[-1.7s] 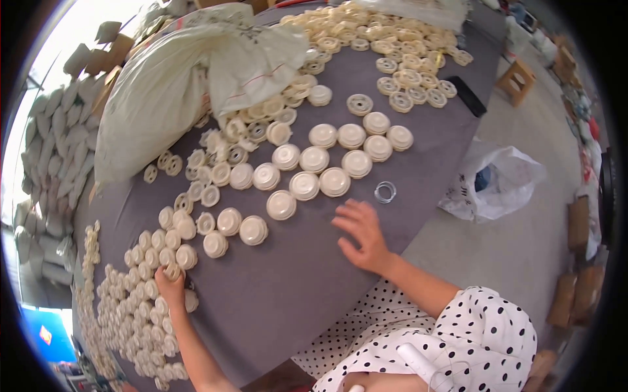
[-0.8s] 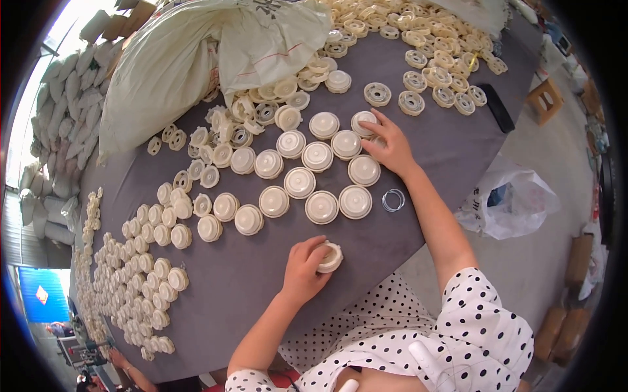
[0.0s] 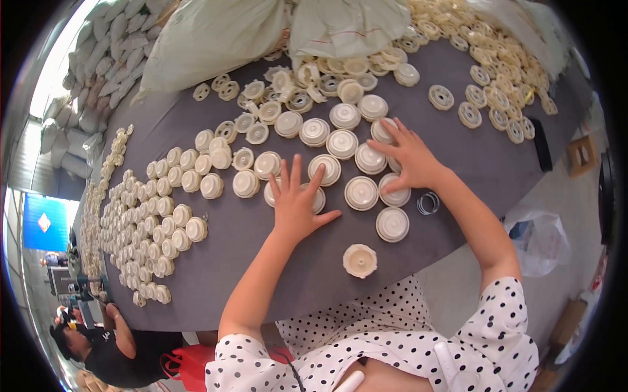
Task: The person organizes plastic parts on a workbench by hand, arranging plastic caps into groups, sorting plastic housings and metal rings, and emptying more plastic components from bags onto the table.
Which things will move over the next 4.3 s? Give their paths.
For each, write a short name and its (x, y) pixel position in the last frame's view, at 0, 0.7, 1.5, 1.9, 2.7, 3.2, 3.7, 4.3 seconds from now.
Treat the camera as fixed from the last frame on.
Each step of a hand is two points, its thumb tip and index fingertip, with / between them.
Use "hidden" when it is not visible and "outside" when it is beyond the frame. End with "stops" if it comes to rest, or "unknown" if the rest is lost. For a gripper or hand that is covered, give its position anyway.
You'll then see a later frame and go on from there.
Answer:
small cream plastic cap: hidden hidden (155, 259) (188, 246) (301, 201) (334, 222) stops
round white plastic cap: (394, 189) (390, 233) stops
bunch of round white plastic caps: (334, 171) (254, 212) (200, 220) (201, 214) hidden hidden hidden hidden
bunch of cream housings with metal rings: (488, 106) (488, 106) (488, 106) (488, 106) (488, 106) (488, 106) (487, 109) (472, 103)
left hand: (335, 212)/(322, 167) (252, 235)/(233, 206) (182, 258)/(161, 243) (160, 253)/(150, 250) (296, 195)/(294, 187) (407, 62)/(405, 45) (394, 37)/(384, 21) (416, 72)/(418, 63)
right hand: (383, 192)/(371, 143) (275, 235)/(249, 200) (190, 218)/(174, 188) (277, 172)/(268, 140) (504, 133)/(522, 127) (507, 107)/(518, 102) (501, 113)/(513, 112) (481, 105)/(488, 94)

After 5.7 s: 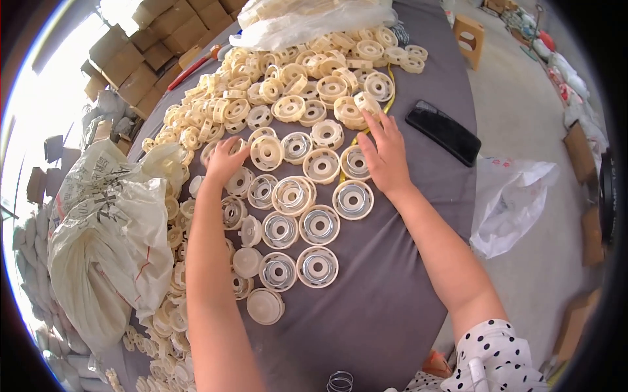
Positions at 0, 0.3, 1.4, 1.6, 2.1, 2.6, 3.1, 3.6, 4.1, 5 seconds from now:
bunch of cream housings with metal rings: (306, 196) (309, 201) (287, 328) (284, 331) (293, 334) stops
heap of cream plastic housings: (289, 76) (289, 76) (289, 76) (289, 76) (289, 76) (289, 76) (289, 76) (256, 109) (267, 114) (281, 149)
yellow plastic strip: (385, 108) (391, 107) (362, 129) stops
left hand: (248, 142)/(235, 137) (297, 139)/(288, 127) (256, 325)/(246, 293) (246, 322)/(233, 297) (219, 191)/(201, 168) (245, 284)/(246, 253) (159, 149)/(146, 163) (153, 145)/(140, 152) (204, 143)/(200, 132) (232, 140)/(234, 128)
right hand: (357, 137)/(366, 111) (343, 154)/(354, 117) (286, 320)/(267, 294) (288, 311)/(268, 284) (314, 317)/(295, 279) (325, 281)/(307, 257) (286, 130)/(285, 108) (293, 121)/(292, 102) (304, 117)/(302, 101) (293, 118)/(294, 98)

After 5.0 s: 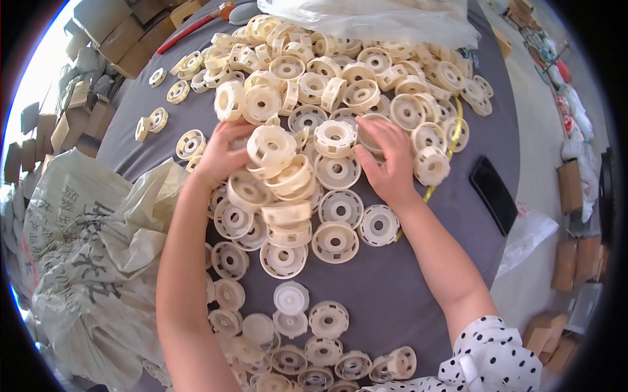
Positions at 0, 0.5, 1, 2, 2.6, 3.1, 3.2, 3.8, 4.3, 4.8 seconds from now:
heap of cream plastic housings: (309, 162) (321, 162) (329, 163) (307, 333) (323, 342) (318, 331) stops
yellow plastic strip: (432, 188) (432, 188) (447, 176) (360, 295) (353, 261) stops
clear plastic bag of cream housings: (373, 18) (373, 18) (373, 18) (373, 18) (373, 18) (373, 18) (373, 18) (356, 12) (355, 16) (356, 47)
left hand: (251, 151)/(252, 130) (220, 108)/(203, 92) (281, 89)/(258, 58) (257, 289)/(260, 248) (254, 321)/(244, 280) (258, 308)/(244, 261) (256, 304)/(240, 260) (263, 307)/(252, 268) (310, 111)/(305, 70) (283, 196)/(288, 184)
right hand: (354, 151)/(359, 123) (454, 72)/(456, 69) (386, 84)/(396, 54) (301, 271)/(299, 227) (395, 228)/(386, 205) (390, 96)/(406, 55) (386, 75)/(394, 30) (346, 90)/(342, 87) (339, 148)/(338, 144) (328, 225)/(328, 221)

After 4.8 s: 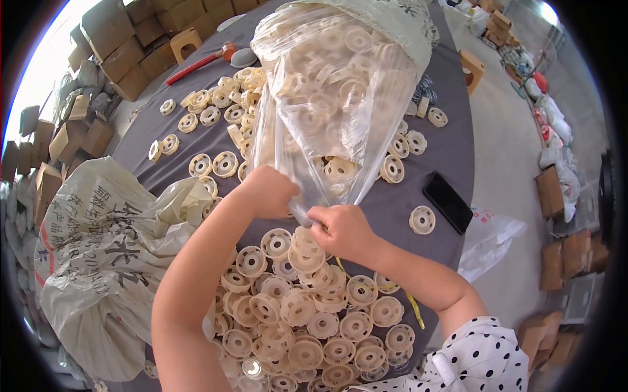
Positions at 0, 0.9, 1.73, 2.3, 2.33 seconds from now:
heap of cream plastic housings: (314, 309) (314, 309) (305, 302) (306, 322) (304, 322)
yellow plastic strip: (378, 284) (378, 284) (378, 284) (369, 333) (372, 332)
clear plastic bag of cream housings: (334, 98) (331, 111) (329, 105) (323, 157) (322, 147)
left hand: (281, 208)/(284, 199) (221, 183)/(213, 168) (259, 156)/(250, 145) (258, 226)/(249, 203) (253, 228)/(244, 205)
right hand: (314, 223)/(314, 221) (328, 139)/(318, 131) (343, 182)/(355, 165) (300, 260)/(303, 237) (307, 258)/(311, 237)

